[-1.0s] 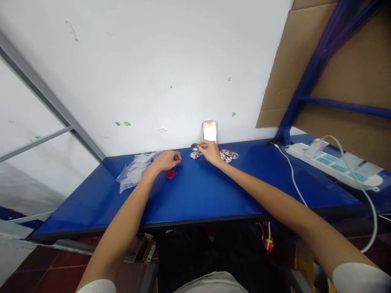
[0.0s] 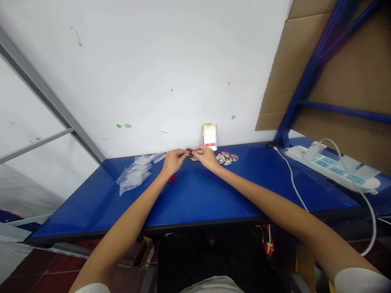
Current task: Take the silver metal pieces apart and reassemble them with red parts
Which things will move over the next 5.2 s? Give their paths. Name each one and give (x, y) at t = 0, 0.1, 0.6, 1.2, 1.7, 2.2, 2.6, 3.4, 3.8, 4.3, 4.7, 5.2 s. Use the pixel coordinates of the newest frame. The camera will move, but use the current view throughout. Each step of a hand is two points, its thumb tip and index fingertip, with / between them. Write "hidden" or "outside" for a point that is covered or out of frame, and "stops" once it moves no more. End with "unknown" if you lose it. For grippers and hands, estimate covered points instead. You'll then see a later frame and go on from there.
silver metal disc: (189, 151) (189, 151) (187, 152) (189, 154) (203, 154) (220, 151) (221, 156) hidden hidden hidden hidden hidden
small red plastic part: (188, 153) (188, 153) (187, 153) (189, 155) (205, 152) (221, 149) hidden hidden hidden hidden hidden hidden
small red plastic part: hidden hidden hidden hidden hidden hidden hidden hidden (173, 173) (188, 151) stops
left hand: (188, 154)/(191, 154) (188, 154)/(189, 153) (186, 154)/(187, 153) (192, 155)/(189, 155) (182, 151)/(182, 152) (182, 152)/(183, 153) (180, 153)/(183, 154) (172, 174)/(174, 173) (171, 173)/(173, 173) (188, 153)/(189, 152) stops
right hand: (190, 152)/(192, 152) (189, 153)/(191, 152) (191, 158)/(188, 153) (191, 155)/(190, 155) (206, 151)/(206, 153) (221, 147)/(223, 149) (216, 148)/(220, 149) (196, 156)/(194, 155) (199, 152)/(198, 150) (194, 153)/(194, 152) (189, 156)/(188, 152) (191, 155)/(186, 153)

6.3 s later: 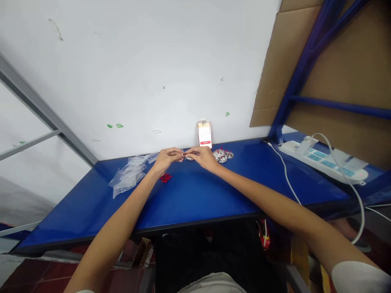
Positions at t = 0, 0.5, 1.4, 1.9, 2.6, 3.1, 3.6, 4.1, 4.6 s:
silver metal disc: (184, 154) (186, 153) (206, 152) (215, 154) hidden hidden hidden hidden hidden
silver metal disc: (190, 157) (190, 157) (190, 157) (190, 157) (190, 157) (190, 157) (192, 151) (194, 147) (187, 151)
small red plastic part: (184, 154) (187, 154) (206, 149) (216, 151) hidden hidden hidden hidden hidden
small red plastic part: hidden hidden hidden hidden hidden hidden (164, 173) (168, 156) (185, 152)
left hand: (185, 155)/(183, 154) (186, 153)/(185, 152) (183, 155)/(180, 159) (176, 155)/(174, 159) (167, 149)/(166, 153) (163, 173)/(166, 171) (163, 175)/(165, 173) (167, 156)/(170, 154) (186, 154)/(187, 154)
right hand: (185, 155)/(184, 155) (190, 157)/(188, 157) (207, 149)/(208, 149) (217, 151)/(218, 151) (197, 154)/(193, 151) (191, 160)/(188, 158) (195, 153)/(194, 151) (197, 147)/(194, 145) (187, 153)/(190, 153)

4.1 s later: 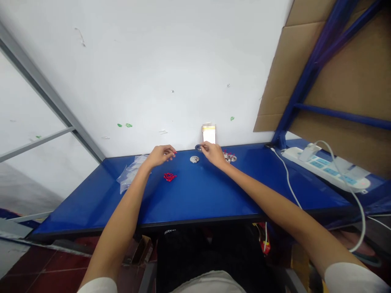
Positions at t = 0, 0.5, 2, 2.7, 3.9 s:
silver metal disc: (199, 147) (192, 151) (190, 153) stops
small red plastic part: (174, 155) (191, 152) stops
left hand: (173, 155)/(176, 153) (191, 154)/(192, 153) stops
right hand: (202, 147)/(199, 146) (192, 153)/(195, 153) unknown

